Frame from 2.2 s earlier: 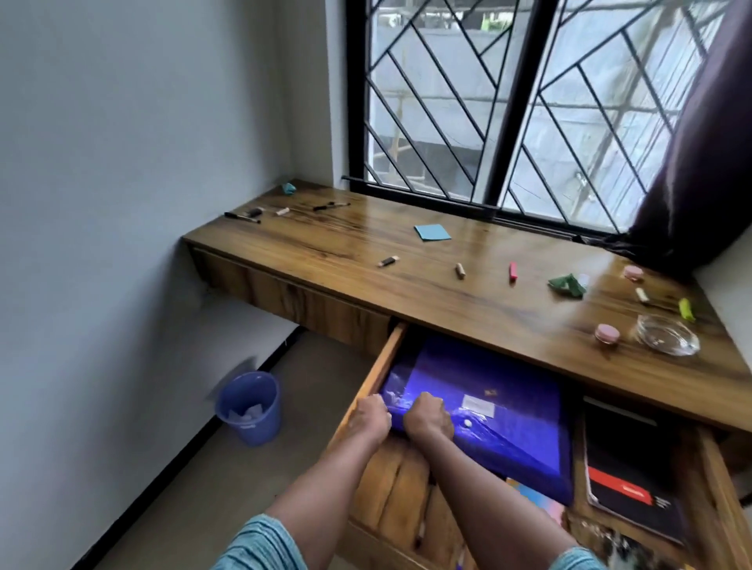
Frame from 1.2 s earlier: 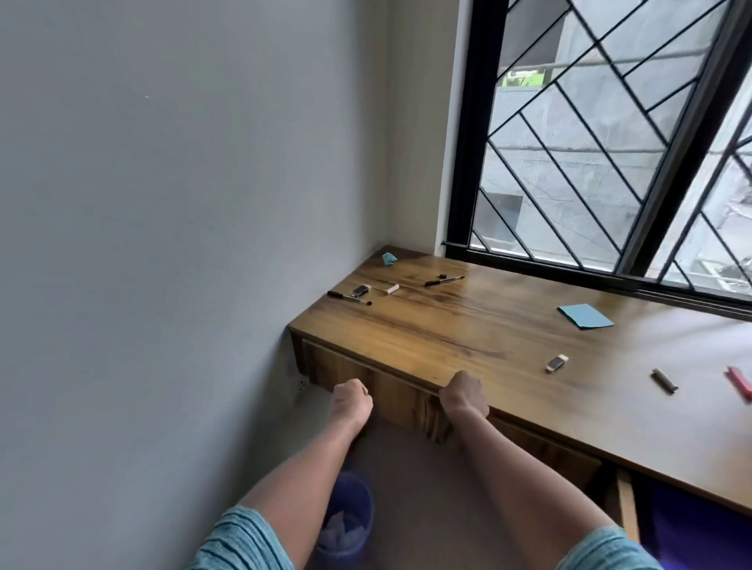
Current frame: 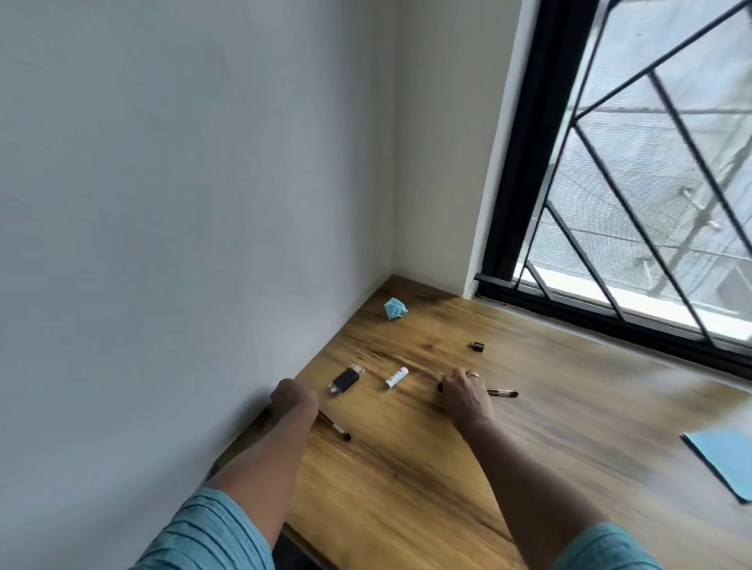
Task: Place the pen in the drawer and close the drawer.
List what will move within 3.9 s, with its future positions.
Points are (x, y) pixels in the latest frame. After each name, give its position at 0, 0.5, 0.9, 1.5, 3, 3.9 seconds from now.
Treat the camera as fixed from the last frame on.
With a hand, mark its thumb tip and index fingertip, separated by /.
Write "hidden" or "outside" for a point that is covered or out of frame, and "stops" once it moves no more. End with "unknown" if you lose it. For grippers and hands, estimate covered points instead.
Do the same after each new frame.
clear pen with black cap: (323, 417) (374, 550) outside hidden hidden hidden
dark pen with black cap: (485, 391) outside outside hidden hidden hidden
left hand: (301, 395)/(295, 399) (355, 502)/(352, 503) outside unknown
right hand: (450, 377)/(445, 374) (520, 561)/(509, 524) outside unknown

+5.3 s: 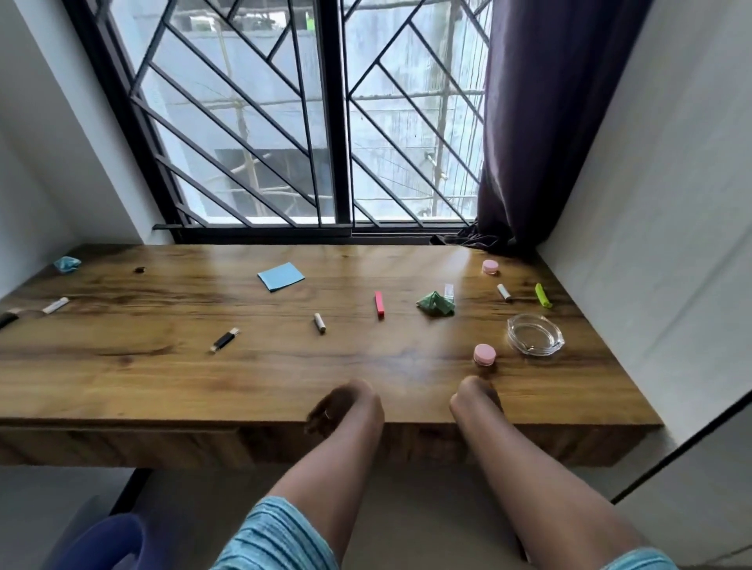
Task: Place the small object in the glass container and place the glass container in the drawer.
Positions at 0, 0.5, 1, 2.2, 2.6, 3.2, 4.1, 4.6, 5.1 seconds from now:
small white battery: (55, 306) (55, 306) (55, 306) (55, 306) (55, 306) (55, 306) (56, 310) (79, 313) (192, 328)
left hand: (351, 383)/(338, 384) (327, 314)/(317, 320) (332, 304)/(321, 307) (526, 321)/(525, 320) (479, 291)/(477, 292) (209, 334)/(198, 337) (5, 329)/(5, 325) (26, 328)/(28, 318) (136, 335)/(139, 317)
right hand: (468, 420)/(463, 405) (488, 294)/(490, 302) (502, 280)/(500, 283) (547, 302)/(543, 313) (488, 285)/(488, 290) (209, 327)/(217, 330) (48, 299)/(46, 301) (69, 303)/(71, 303) (180, 327)/(187, 327)

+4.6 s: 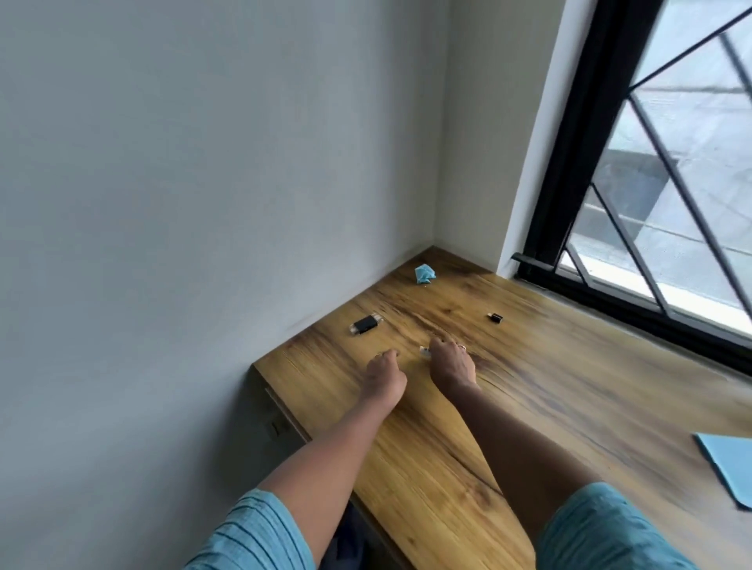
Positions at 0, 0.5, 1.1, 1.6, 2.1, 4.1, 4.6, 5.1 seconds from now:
wide wooden drawer: (369, 503) (369, 503) (369, 503) (369, 503) (369, 503) outside outside outside
small white battery: (427, 350) (599, 518) hidden hidden hidden hidden hidden hidden
left hand: (393, 368)/(395, 348) (554, 531)/(550, 480) unknown
right hand: (434, 351)/(432, 345) (622, 555)/(615, 541) unknown

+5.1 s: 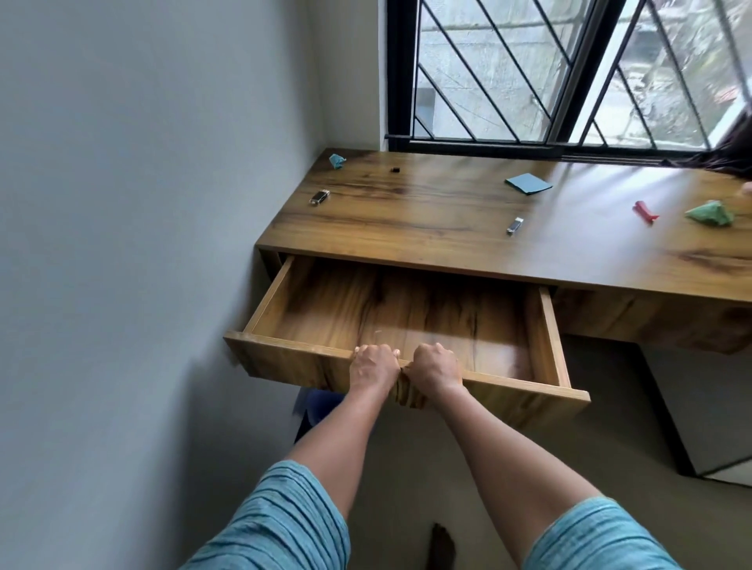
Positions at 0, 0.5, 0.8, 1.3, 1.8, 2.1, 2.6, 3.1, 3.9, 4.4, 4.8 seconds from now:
wide wooden drawer: (405, 329) (400, 346) (399, 356) (392, 375) (378, 377) (373, 382) stops
left hand: (395, 347)/(384, 358) (382, 388)/(376, 402) (379, 404)/(372, 415) (375, 439)/(364, 438) (404, 447)/(398, 450) (475, 402)/(467, 416) (675, 377)/(651, 367) outside outside outside (745, 213)/(728, 214)
right hand: (417, 355)/(417, 368) (405, 401)/(411, 397) (405, 424)/(409, 421) (407, 480)/(406, 467) (415, 480)/(417, 488) (486, 432)/(486, 431) (692, 403)/(676, 363) outside outside outside outside/(732, 208)

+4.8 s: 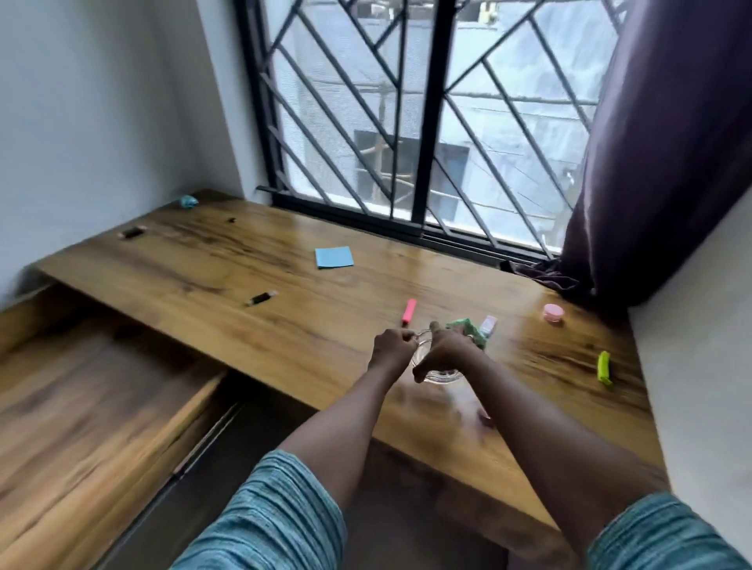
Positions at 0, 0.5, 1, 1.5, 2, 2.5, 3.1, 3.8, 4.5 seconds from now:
round clear glass dish: (437, 357) (192, 397) (22, 490) (42, 527) (55, 548) (47, 553) (75, 551) stops
left hand: (418, 340)/(419, 337) (155, 394)/(164, 381) outside outside outside/(5, 531) (3, 513)/(7, 514) (72, 437)/(91, 428) (28, 348)/(52, 338) (86, 278)/(99, 273)
right hand: (414, 382)/(435, 330) (135, 442)/(178, 380) outside outside/(11, 484) outside/(25, 500) outside/(31, 504) (99, 441)/(126, 430) (97, 350)/(120, 350) (220, 295)/(238, 292)

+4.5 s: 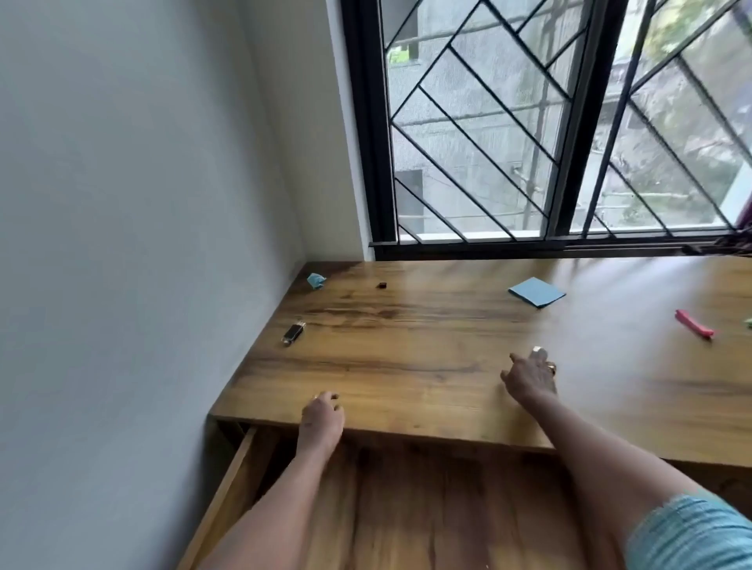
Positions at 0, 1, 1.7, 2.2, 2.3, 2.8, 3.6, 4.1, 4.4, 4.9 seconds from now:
wide black USB drive: (294, 333) (296, 329) (333, 449) outside outside hidden hidden outside outside hidden
slim black USB drive: (537, 355) (459, 377) (478, 472) hidden hidden hidden hidden outside outside hidden
left hand: (332, 405)/(330, 392) (290, 334)/(291, 324) (320, 471)/(318, 454) outside outside outside outside outside outside outside
right hand: (506, 370)/(512, 360) (456, 407)/(450, 390) (475, 499)/(473, 468) outside outside outside outside outside outside outside

